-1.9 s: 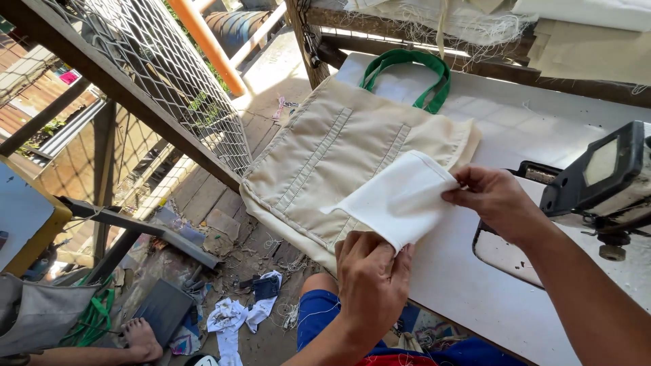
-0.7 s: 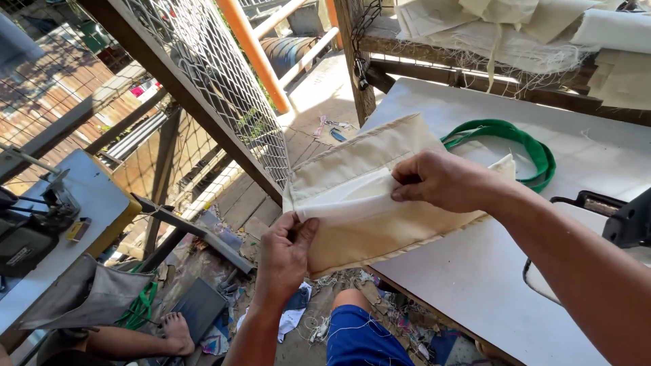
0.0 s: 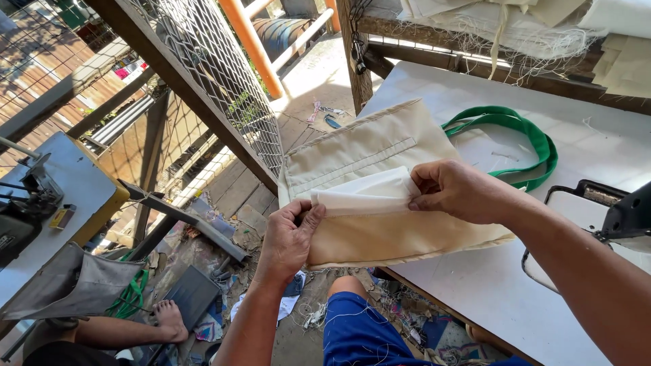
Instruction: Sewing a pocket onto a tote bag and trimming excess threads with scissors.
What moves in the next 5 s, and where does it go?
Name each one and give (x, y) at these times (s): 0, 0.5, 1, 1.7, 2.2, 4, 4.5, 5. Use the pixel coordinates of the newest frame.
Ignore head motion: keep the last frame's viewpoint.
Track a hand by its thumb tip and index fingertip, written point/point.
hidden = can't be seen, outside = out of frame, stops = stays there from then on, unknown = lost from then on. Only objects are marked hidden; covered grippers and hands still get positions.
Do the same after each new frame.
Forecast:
beige tote bag with green handles: (381, 188) (385, 186) (284, 74) (426, 209) (453, 218) (575, 192) (446, 205) (452, 216)
white fabric pocket piece: (363, 193) (362, 182) (436, 232) (557, 312) (625, 354) (578, 313) (603, 331) (619, 348)
left hand: (327, 202)/(330, 209) (321, 196)/(326, 198) (414, 94)/(406, 97) (545, 240)/(541, 241) (558, 266)/(551, 247) (537, 280)/(565, 269) (507, 279)/(524, 267) (524, 298)/(537, 274)
right hand: (417, 205)/(407, 201) (414, 183)/(415, 187) (359, 42)/(384, 66) (560, 356)/(565, 328) (530, 365)/(541, 324) (507, 324)/(509, 285) (515, 331)/(522, 294) (532, 338)/(547, 295)

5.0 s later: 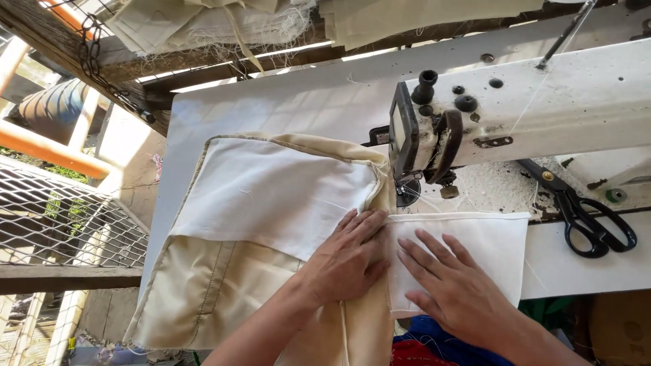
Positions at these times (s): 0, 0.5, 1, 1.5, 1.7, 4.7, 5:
beige tote bag with green handles: (273, 252) (275, 250) (284, 259) (281, 261) (281, 259) (293, 247) (297, 243)
white fabric pocket piece: (458, 260) (460, 258) (467, 259) (467, 253) (469, 254) (473, 228) (473, 228)
left hand: (385, 264)/(385, 234) (390, 254)/(394, 222) (400, 252)/(400, 222) (390, 257)/(393, 216) (392, 255)/(398, 215) (398, 236)/(402, 208) (403, 229)/(399, 206)
right hand: (408, 294)/(396, 251) (405, 254)/(401, 224) (444, 231)/(443, 214) (404, 264)/(395, 225) (405, 264)/(398, 222) unknown

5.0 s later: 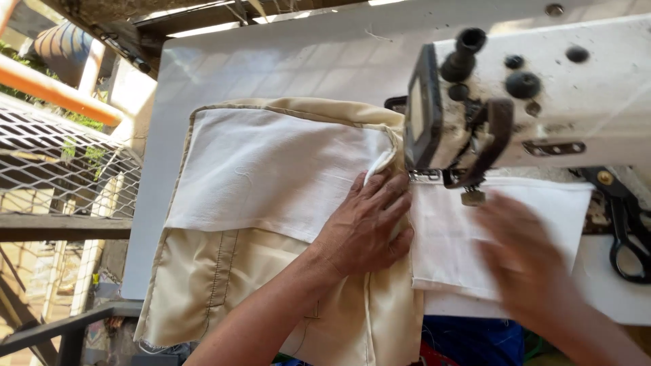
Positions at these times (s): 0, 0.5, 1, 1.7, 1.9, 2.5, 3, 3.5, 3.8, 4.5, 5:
beige tote bag with green handles: (285, 234) (286, 235) (286, 237) (286, 227) (281, 238) (272, 261) (270, 257) (270, 253) (271, 252) (278, 255) (279, 254)
white fabric pocket piece: (496, 237) (497, 238) (492, 246) (489, 259) (495, 223) (481, 279) (485, 267) (488, 268) (487, 271) stops
left hand: (409, 231)/(408, 202) (410, 232)/(413, 188) (395, 181)/(404, 153) (391, 158)/(381, 116) (368, 187)/(364, 160) outside/(365, 345) (351, 354)/(359, 330) (343, 352)/(358, 325) (345, 351)/(357, 330) (402, 260)/(395, 224) (384, 186)/(389, 153)
right hand: (496, 249)/(488, 213) (422, 228)/(418, 190) (425, 228)/(417, 193) (438, 211)/(425, 184) (459, 138)/(447, 124) (443, 356)/(414, 324) (452, 300)/(417, 274) (451, 300)/(420, 278) (447, 304)/(420, 281) (427, 255)/(416, 219) (426, 247)/(412, 211)

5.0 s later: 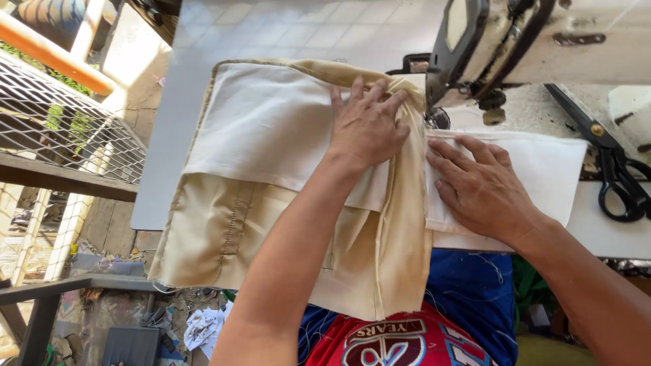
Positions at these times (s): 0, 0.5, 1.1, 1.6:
white fabric pocket piece: (503, 190) (503, 186) (492, 188) (486, 188)
left hand: (405, 121)/(409, 95) (403, 119)/(396, 80) (411, 108)/(418, 93) (407, 103)/(421, 96)

